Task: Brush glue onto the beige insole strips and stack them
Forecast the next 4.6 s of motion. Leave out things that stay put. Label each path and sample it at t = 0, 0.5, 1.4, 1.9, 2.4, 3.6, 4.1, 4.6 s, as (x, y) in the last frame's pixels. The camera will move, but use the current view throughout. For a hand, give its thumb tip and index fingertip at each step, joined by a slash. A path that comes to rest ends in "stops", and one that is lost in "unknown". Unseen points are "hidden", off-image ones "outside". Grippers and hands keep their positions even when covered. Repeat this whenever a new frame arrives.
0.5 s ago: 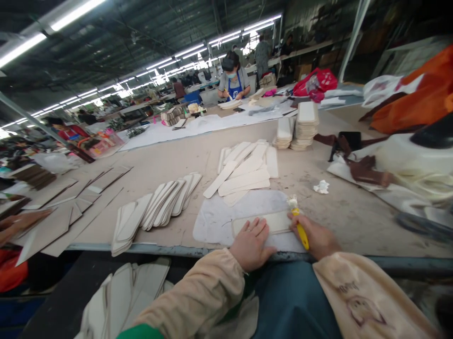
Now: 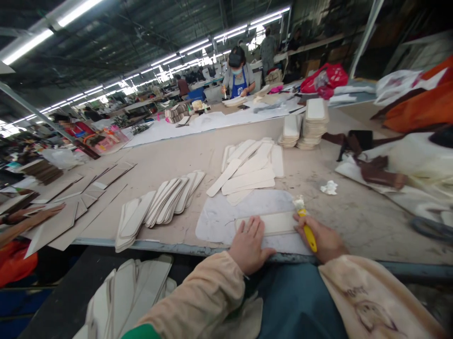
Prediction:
yellow-handled glue brush: (306, 228) (286, 230) (421, 231) (389, 236) (361, 241) outside (346, 324) (318, 325)
single beige insole strip: (265, 224) (268, 224) (273, 223) (172, 198) (118, 225) stops
left hand: (276, 251)/(265, 223) (252, 250)/(249, 225) (254, 234)/(248, 226) (173, 205)/(173, 203) (147, 216)/(147, 218) unknown
right hand: (298, 228)/(301, 229) (284, 237)/(284, 235) outside/(424, 240) unknown

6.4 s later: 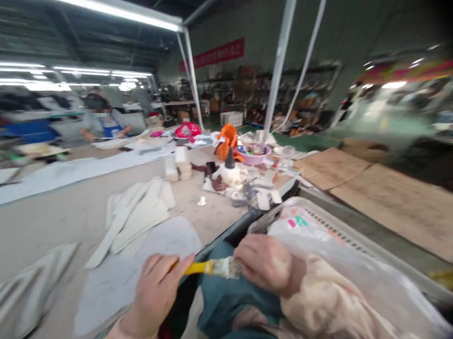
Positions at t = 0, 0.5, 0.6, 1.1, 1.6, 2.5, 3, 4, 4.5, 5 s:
yellow-handled glue brush: (195, 265) (192, 260) (192, 260) (195, 263) (194, 259) (188, 262) (189, 266) (182, 264) (182, 265) (160, 247)
right hand: (235, 265)/(234, 268) (241, 244)/(237, 243) (235, 248)/(229, 246) (225, 252)/(217, 247) (222, 250)/(216, 246) (218, 248)/(210, 247) (216, 254)/(214, 258) (210, 253)/(207, 257) (213, 248)/(213, 253) (227, 214)/(231, 218)

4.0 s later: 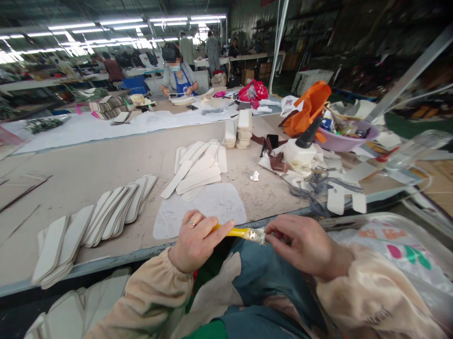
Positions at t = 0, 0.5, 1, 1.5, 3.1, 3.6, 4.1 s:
yellow-handled glue brush: (241, 233) (240, 233) (216, 204) (215, 200) hidden hidden (219, 201)
small crumpled white wad: (255, 176) (255, 176) (255, 176) (255, 176) (284, 182) hidden hidden
left hand: (218, 227)/(234, 224) (215, 227)/(230, 222) (208, 214)/(211, 210) (213, 208)/(215, 207) unknown
right hand: (271, 236)/(268, 238) (275, 232)/(273, 237) (301, 202)/(302, 208) (269, 177)/(270, 180) (282, 182)/(286, 182) unknown

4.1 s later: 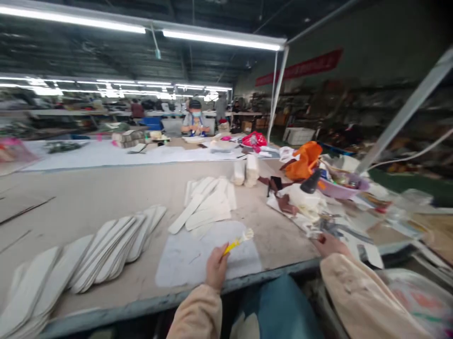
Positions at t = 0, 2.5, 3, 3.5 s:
yellow-handled glue brush: (236, 244) hidden (320, 221) (323, 229)
left hand: (228, 253)/(228, 245) (238, 264)/(241, 267) stops

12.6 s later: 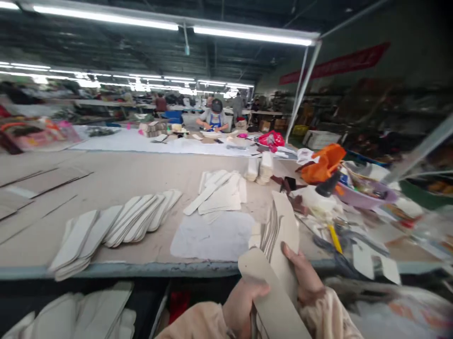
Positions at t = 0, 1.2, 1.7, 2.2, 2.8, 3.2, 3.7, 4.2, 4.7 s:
bunch of beige insole strips: (275, 268) (244, 241) (244, 233) (251, 235) (247, 232) (244, 232) (245, 234) (250, 233) (259, 232)
left hand: (264, 282)/(267, 272) (235, 218)/(241, 221) (240, 216)/(245, 215) (240, 216)/(240, 213) (238, 209)/(239, 208) (238, 209)/(239, 209) (243, 217)/(244, 214) (244, 218)/(246, 216) (250, 223)/(251, 220)
right hand: (283, 245)/(276, 236) (257, 214)/(248, 218) (255, 213)/(247, 215) (268, 215)/(260, 217) (258, 215)/(254, 217) (251, 218)/(249, 218) (256, 217)/(250, 220) (264, 217)/(258, 217) (269, 215)/(267, 221)

